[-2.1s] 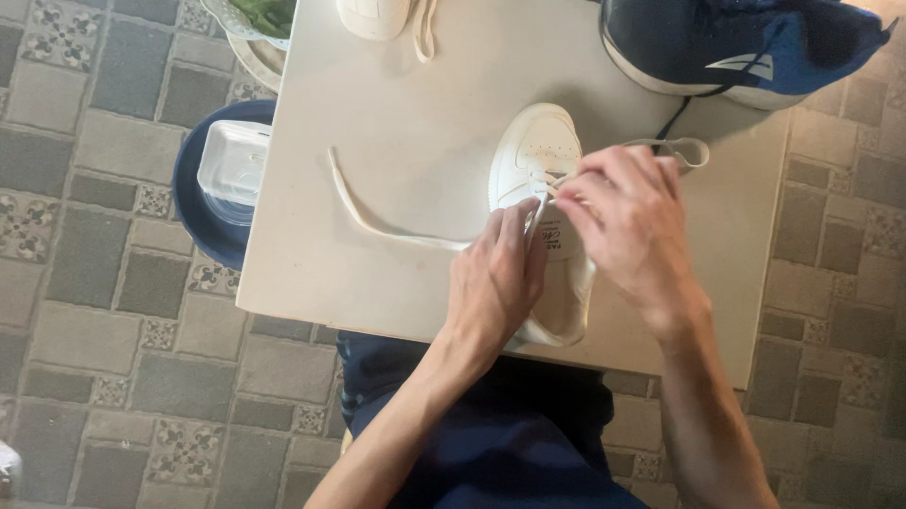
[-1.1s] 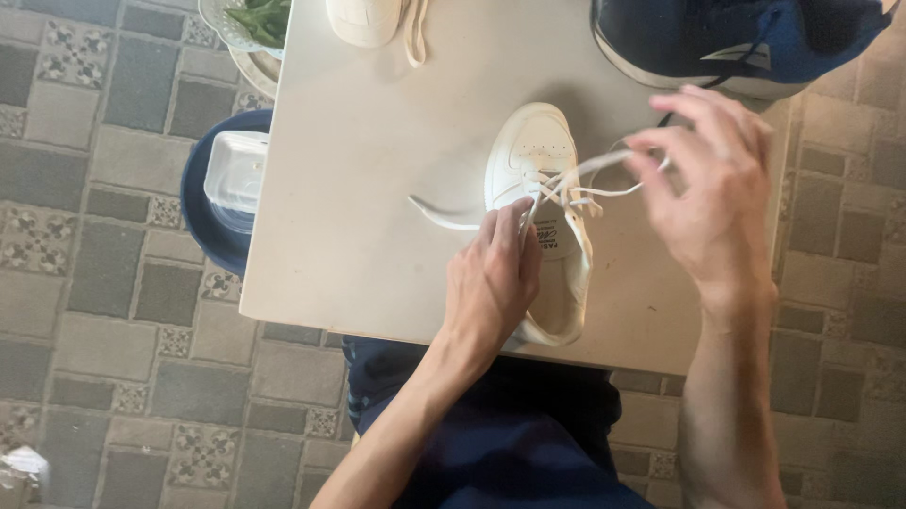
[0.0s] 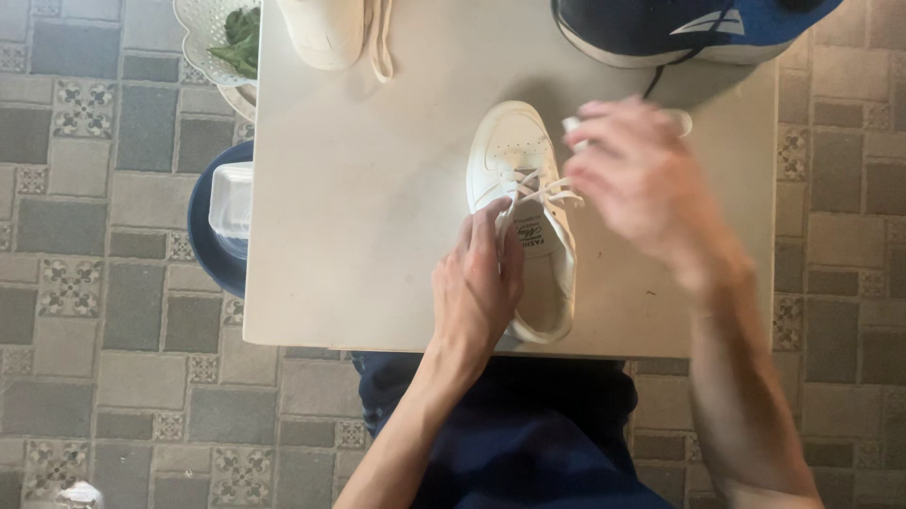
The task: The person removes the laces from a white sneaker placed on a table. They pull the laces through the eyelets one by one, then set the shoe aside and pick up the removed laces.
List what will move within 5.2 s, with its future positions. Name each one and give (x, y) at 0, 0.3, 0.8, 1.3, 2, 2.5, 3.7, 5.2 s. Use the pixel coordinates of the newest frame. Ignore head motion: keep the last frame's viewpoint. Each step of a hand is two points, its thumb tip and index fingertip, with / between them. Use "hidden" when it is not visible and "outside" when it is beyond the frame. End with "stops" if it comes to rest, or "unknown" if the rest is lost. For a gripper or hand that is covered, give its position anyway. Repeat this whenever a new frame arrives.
white sneaker: (521, 222) (522, 223) (519, 221) (533, 222) (548, 222) (542, 224) stops
white shoelace: (559, 184) (561, 181) (602, 161) (598, 163) (611, 168) (602, 171) (586, 184) (583, 183)
left hand: (512, 235)/(504, 201) (512, 232)/(504, 199) (513, 229)/(502, 186) (546, 214)/(537, 201) (542, 203)/(540, 195) (555, 199)/(542, 192) (548, 207)/(537, 194) (554, 199)/(545, 190)
right hand: (569, 181)/(572, 175) (551, 194)/(552, 172) (718, 115)/(712, 120) (705, 99)/(706, 99) (571, 224)/(575, 177) (573, 222)/(572, 184) stops

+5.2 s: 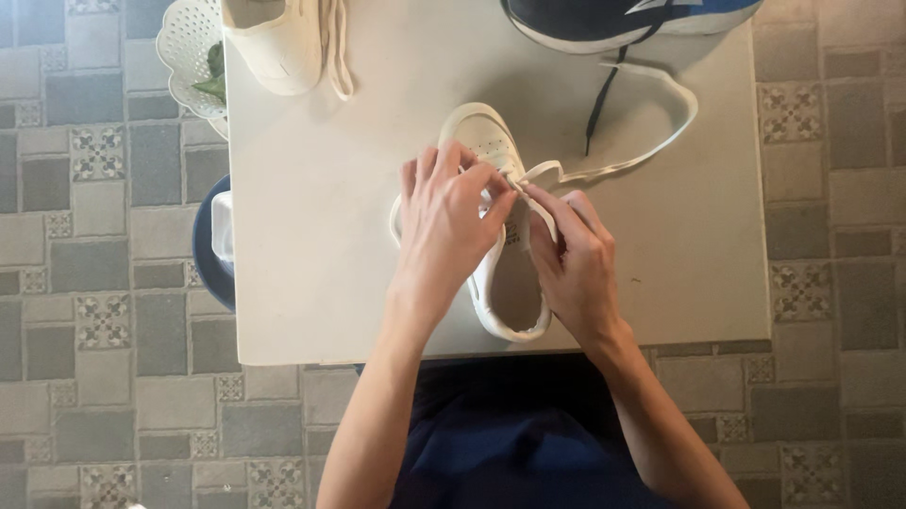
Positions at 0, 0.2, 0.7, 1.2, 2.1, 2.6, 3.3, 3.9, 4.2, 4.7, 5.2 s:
white shoelace: (545, 174) (543, 175) (523, 175) (496, 179) (486, 180) (491, 183) (495, 184) (509, 179) (534, 169) (529, 179) (519, 177)
left hand: (513, 195)/(503, 187) (515, 198)/(503, 197) (375, 213)/(367, 211) (403, 241)/(359, 213) (481, 227)/(465, 181) (482, 225)/(468, 185) (481, 227)/(469, 185) (480, 228)/(470, 187) (479, 230)/(471, 189) (479, 230)/(466, 186) (474, 228)/(463, 185)
right hand: (533, 218)/(528, 181) (532, 216)/(527, 182) (534, 214)/(532, 176) (516, 218)/(514, 178) (495, 187)/(501, 185) (501, 182)/(492, 153) (495, 197)/(491, 180) (503, 189)/(498, 172) (562, 142)/(562, 133) (508, 184)/(510, 175) (503, 191)/(501, 164)

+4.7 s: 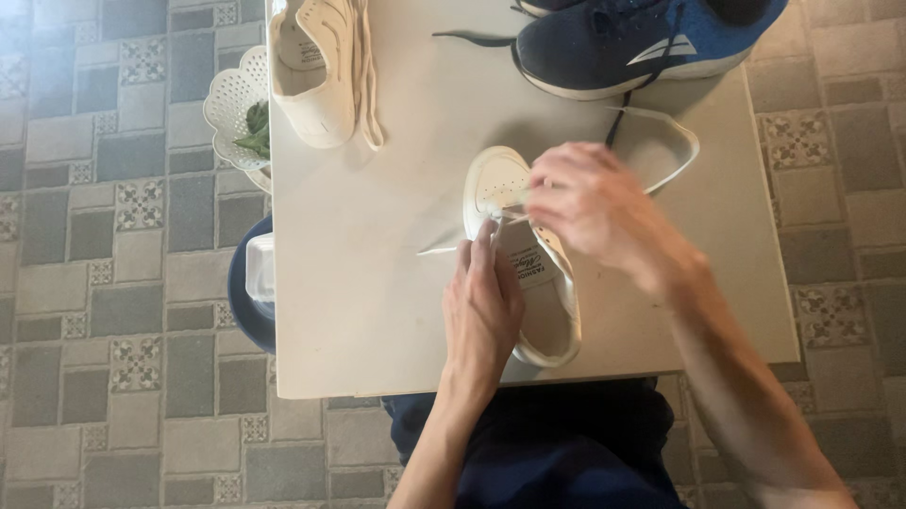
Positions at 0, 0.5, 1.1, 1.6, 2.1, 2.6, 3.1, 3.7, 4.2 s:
white shoelace: (545, 209) (536, 207) (543, 204) (539, 203) (555, 197) (636, 186) (611, 197) (617, 195) (613, 203)
left hand: (502, 256)/(488, 217) (497, 255)/(485, 216) (506, 252)/(469, 219) (502, 251)/(475, 213) (501, 250)/(480, 216) (517, 249)/(509, 208) (523, 229)/(515, 219) (513, 225)/(509, 222) (529, 229)/(520, 219)
right hand: (526, 214)/(527, 206) (523, 220)/(520, 196) (538, 208)/(530, 191) (525, 217)/(529, 206) (562, 188)/(566, 184) (769, 39)/(764, 38) (664, 160)/(664, 156) (548, 244)/(551, 201) (553, 247)/(545, 210)

